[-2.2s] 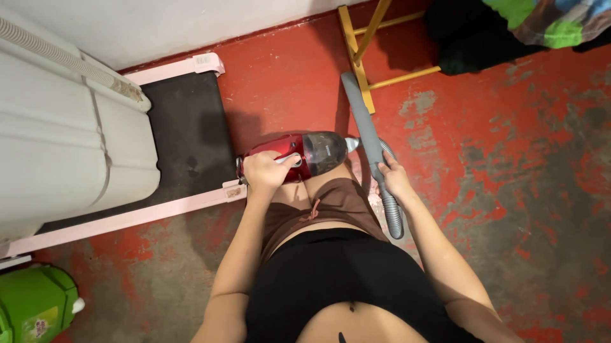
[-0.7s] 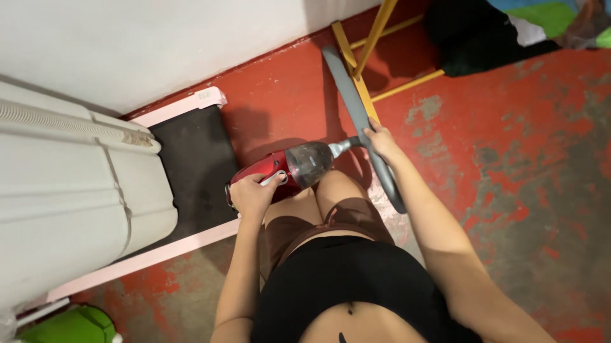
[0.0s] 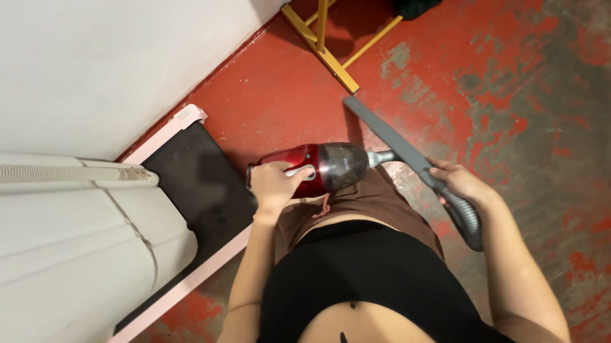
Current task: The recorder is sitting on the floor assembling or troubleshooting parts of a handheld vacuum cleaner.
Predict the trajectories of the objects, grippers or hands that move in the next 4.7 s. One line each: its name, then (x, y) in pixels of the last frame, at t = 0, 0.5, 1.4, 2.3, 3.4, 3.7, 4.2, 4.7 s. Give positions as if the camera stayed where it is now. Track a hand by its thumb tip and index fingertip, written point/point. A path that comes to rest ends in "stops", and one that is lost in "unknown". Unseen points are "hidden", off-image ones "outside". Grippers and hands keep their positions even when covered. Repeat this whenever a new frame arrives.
red handheld vacuum cleaner: (315, 170) (292, 148) (315, 131) (326, 117) (331, 117) (334, 115) (327, 118) (321, 121)
gray vacuum hose with nozzle: (414, 160) (420, 136) (399, 77) (398, 80) (394, 85) (399, 82) (372, 52) (392, 67)
left hand: (313, 170)/(293, 169) (288, 151)/(270, 143) (312, 143)/(290, 139) (321, 125)/(301, 120) (325, 123)/(306, 115) (330, 122)/(312, 116) (321, 123)/(303, 121) (315, 125)/(296, 121)
right hand: (432, 170)/(426, 159) (431, 140)/(428, 129) (405, 77)/(403, 66) (409, 80)/(405, 70) (402, 90)/(396, 76) (411, 86)/(403, 74) (380, 56)/(374, 46) (398, 79)/(397, 56)

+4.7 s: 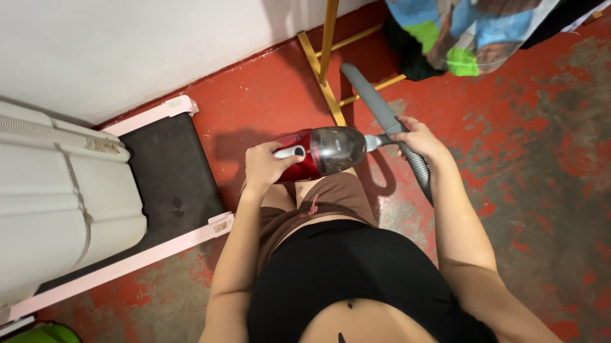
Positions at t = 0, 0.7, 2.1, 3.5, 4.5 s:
red handheld vacuum cleaner: (307, 155) (297, 154) (301, 154) (328, 144) (330, 147)
gray vacuum hose with nozzle: (390, 124) (352, 84) (352, 101) (414, 120) (419, 152)
left hand: (300, 158)/(284, 148) (290, 156)/(275, 149) (295, 157)/(280, 149) (322, 148)/(310, 135) (321, 151)/(306, 142)
right hand: (393, 137)/(399, 115) (349, 87)/(356, 71) (347, 102)/(355, 83) (413, 119)/(424, 112) (425, 166)/(428, 149)

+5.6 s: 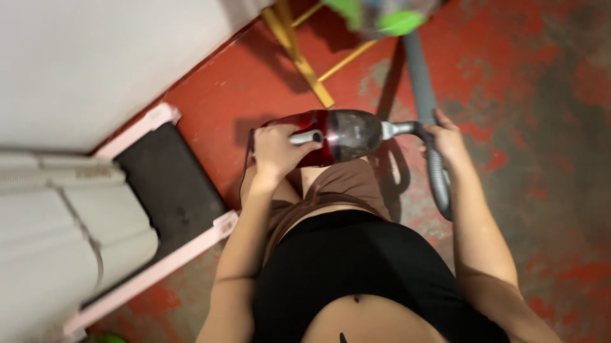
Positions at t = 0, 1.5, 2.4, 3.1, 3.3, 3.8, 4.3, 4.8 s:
red handheld vacuum cleaner: (323, 138) (222, 196) (247, 197) (233, 199) (230, 200) (222, 204) (213, 213) (198, 250)
gray vacuum hose with nozzle: (427, 114) (330, 148) (338, 169) (322, 143) (315, 133) (299, 100) (288, 109) (259, 176)
left hand: (319, 146)/(300, 131) (221, 211)/(194, 215) (240, 212)/(219, 199) (232, 212)/(212, 206) (230, 211)/(212, 208) (224, 212)/(209, 221) (218, 222)/(202, 224) (200, 258)/(182, 262)
right hand: (424, 126)/(434, 106) (345, 167)/(341, 139) (345, 182)/(347, 159) (330, 157)/(332, 136) (320, 143)/(323, 123) (301, 108)/(303, 88) (291, 114)/(293, 93) (268, 184)/(260, 166)

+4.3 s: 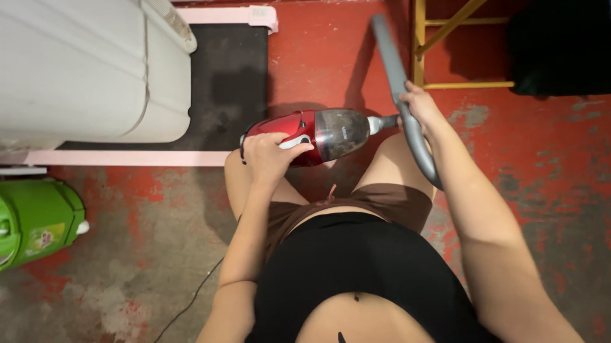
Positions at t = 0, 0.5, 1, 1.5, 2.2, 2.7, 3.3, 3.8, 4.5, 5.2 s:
red handheld vacuum cleaner: (310, 137) (276, 160) (258, 161) (267, 160) (260, 133) (262, 96) (264, 86) (246, 87) (223, 93) (247, 116)
gray vacuum hose with nozzle: (400, 91) (345, 132) (310, 106) (342, 90) (355, 37) outside outside outside outside (313, 38)
left hand: (311, 147)/(290, 139) (275, 169)/(252, 161) (261, 168)/(238, 168) (265, 168)/(239, 162) (259, 139)/(239, 140) (259, 105)/(243, 111) (264, 94)/(248, 102) (246, 94)/(234, 105) (223, 101)/(210, 111) (250, 125)/(231, 130)
right hand: (404, 98)/(412, 81) (352, 144)/(349, 124) (311, 113)/(312, 93) (343, 96)/(343, 91) (353, 57)/(362, 27) (375, 10)/outside outside outside outside (329, 55)/(317, 28)

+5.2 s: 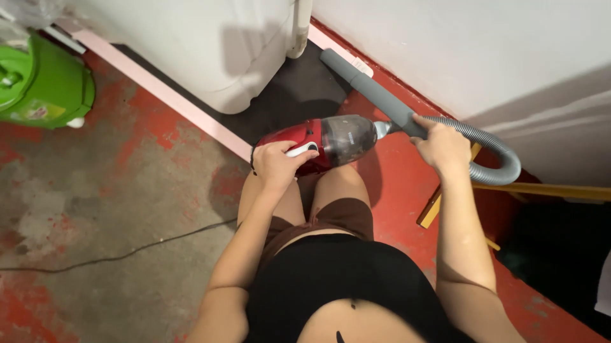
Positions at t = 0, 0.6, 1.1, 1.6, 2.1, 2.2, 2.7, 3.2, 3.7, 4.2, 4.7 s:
red handheld vacuum cleaner: (318, 145) (302, 154) (305, 179) (294, 182) (279, 190) (279, 191) (279, 193) (304, 195) (303, 192) (309, 195) (301, 187)
gray vacuum hose with nozzle: (409, 121) (366, 107) (391, 141) (367, 140) (355, 161) (349, 161) (352, 165) (367, 176) (375, 185) (374, 174) (380, 156)
left hand: (315, 154)/(295, 145) (302, 160)/(282, 154) (303, 182)/(284, 174) (291, 186)/(272, 178) (276, 193)/(257, 187) (277, 195)/(259, 190) (277, 197)/(259, 190) (302, 200)/(284, 189) (301, 196)/(283, 189) (308, 199)/(290, 187) (298, 190)/(281, 184)
right hand: (412, 142)/(416, 116) (366, 122)/(367, 99) (392, 159)/(398, 137) (365, 159)/(370, 135) (360, 184)/(363, 160) (352, 182)/(355, 158) (356, 187)/(360, 162) (367, 200)/(375, 175) (377, 210)/(386, 185) (372, 194)/(383, 172) (378, 178)/(387, 155)

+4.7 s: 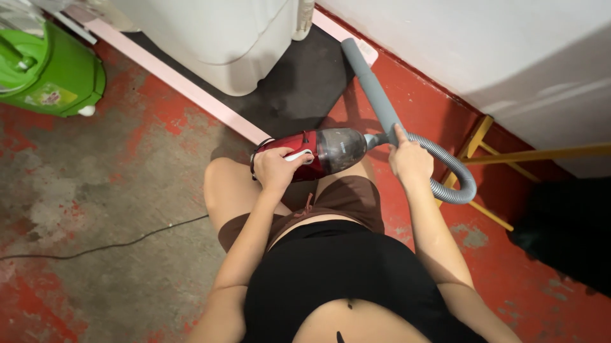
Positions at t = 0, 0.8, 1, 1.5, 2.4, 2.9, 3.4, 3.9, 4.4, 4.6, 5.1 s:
red handheld vacuum cleaner: (314, 154) (292, 144) (290, 151) (284, 171) (272, 185) (266, 187) (259, 186) (243, 181) (234, 183) (234, 185) (232, 180)
gray vacuum hose with nozzle: (392, 125) (363, 86) (370, 104) (354, 146) (341, 164) (320, 156) (288, 152) (243, 122) (241, 141) (241, 151) (221, 138)
left hand: (311, 156)/(294, 152) (290, 146)/(272, 145) (287, 153)/(269, 153) (282, 173)/(265, 169) (268, 186)/(251, 184) (263, 188)/(248, 186) (258, 186)/(242, 187) (241, 181)/(225, 182) (229, 183)/(216, 187) (229, 185)/(217, 188) (226, 178)/(215, 181)
right hand: (391, 147)/(399, 124) (362, 103)/(367, 82) (372, 122)/(376, 100) (362, 168)/(360, 143) (358, 186)/(349, 161) (332, 176)/(325, 153) (296, 169)/(291, 145) (246, 137)/(243, 113) (250, 156)/(241, 138) (252, 164)/(242, 148) (227, 151)/(219, 135)

